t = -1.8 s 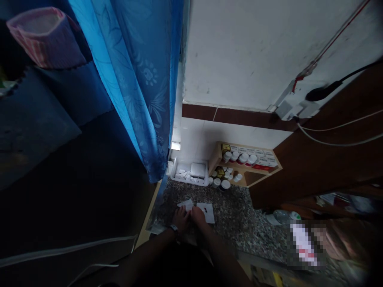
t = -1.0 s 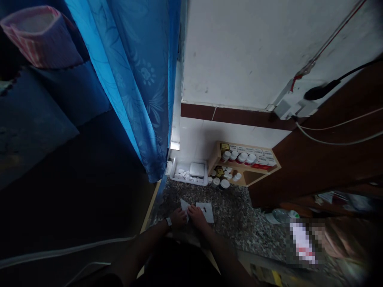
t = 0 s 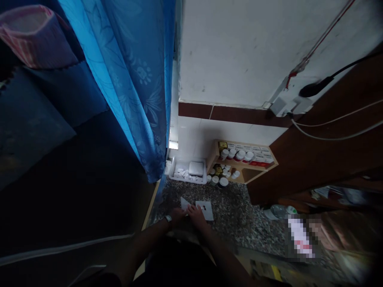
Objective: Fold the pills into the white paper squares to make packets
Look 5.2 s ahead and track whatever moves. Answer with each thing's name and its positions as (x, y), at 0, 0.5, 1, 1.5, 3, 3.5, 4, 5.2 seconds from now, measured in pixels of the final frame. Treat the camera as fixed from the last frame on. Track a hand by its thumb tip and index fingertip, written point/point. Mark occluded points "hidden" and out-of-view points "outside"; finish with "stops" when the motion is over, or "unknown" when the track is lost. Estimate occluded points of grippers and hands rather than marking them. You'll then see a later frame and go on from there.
left hand: (184, 217)/(184, 218) (181, 212)/(184, 209) (183, 213)/(184, 205) (182, 211)/(183, 204) (182, 203)/(183, 205) (186, 209)/(184, 210) (183, 216)/(187, 213) unknown
right hand: (189, 215)/(185, 210) (190, 215)/(186, 212) (190, 210)/(188, 211) (189, 209)/(188, 210) (189, 209)/(187, 208) (187, 211)/(186, 211) (190, 211)/(187, 209) (188, 202)/(187, 203)

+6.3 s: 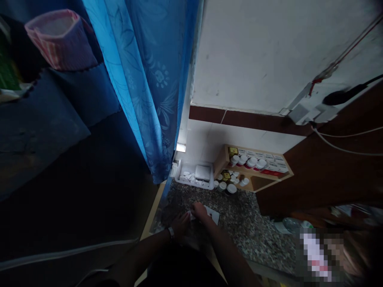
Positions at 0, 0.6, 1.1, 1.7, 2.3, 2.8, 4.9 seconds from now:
right hand: (194, 211)/(193, 210) (193, 213)/(192, 214) (192, 219)/(189, 217) (196, 222)/(194, 219) (193, 216)/(193, 216) (191, 215)/(192, 217) (191, 217)/(189, 217)

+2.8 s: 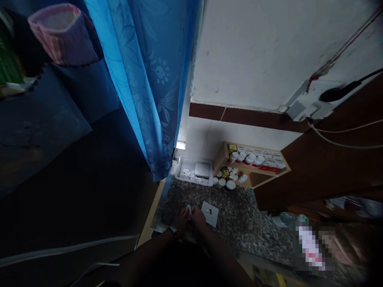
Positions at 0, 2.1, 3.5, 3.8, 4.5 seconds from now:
left hand: (190, 222)/(191, 212) (189, 213)/(190, 214) (186, 210)/(186, 210) (187, 209)/(186, 210) (189, 208)/(187, 210)

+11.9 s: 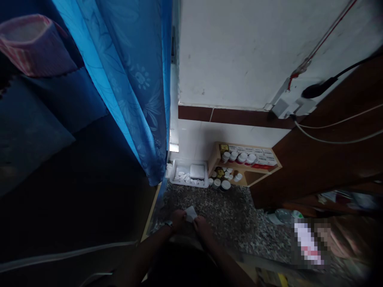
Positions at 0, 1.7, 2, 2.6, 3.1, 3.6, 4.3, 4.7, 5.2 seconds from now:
left hand: (185, 218)/(186, 218) (191, 227)/(194, 218) (193, 227)/(193, 227) (191, 219)/(191, 221) (188, 216)/(191, 211) (187, 212)/(188, 208) (187, 217)/(188, 218) (186, 219)/(189, 218) (188, 230)/(192, 216)
right hand: (194, 222)/(193, 224) (196, 217)/(193, 212) (197, 218)/(193, 216) stops

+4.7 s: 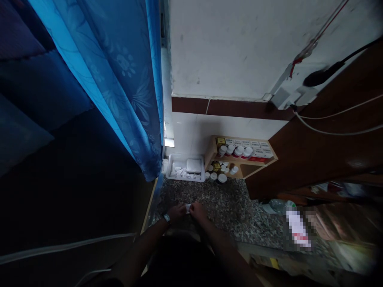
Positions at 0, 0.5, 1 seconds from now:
left hand: (183, 213)/(186, 211) (186, 223)/(189, 210) (187, 226)/(190, 211)

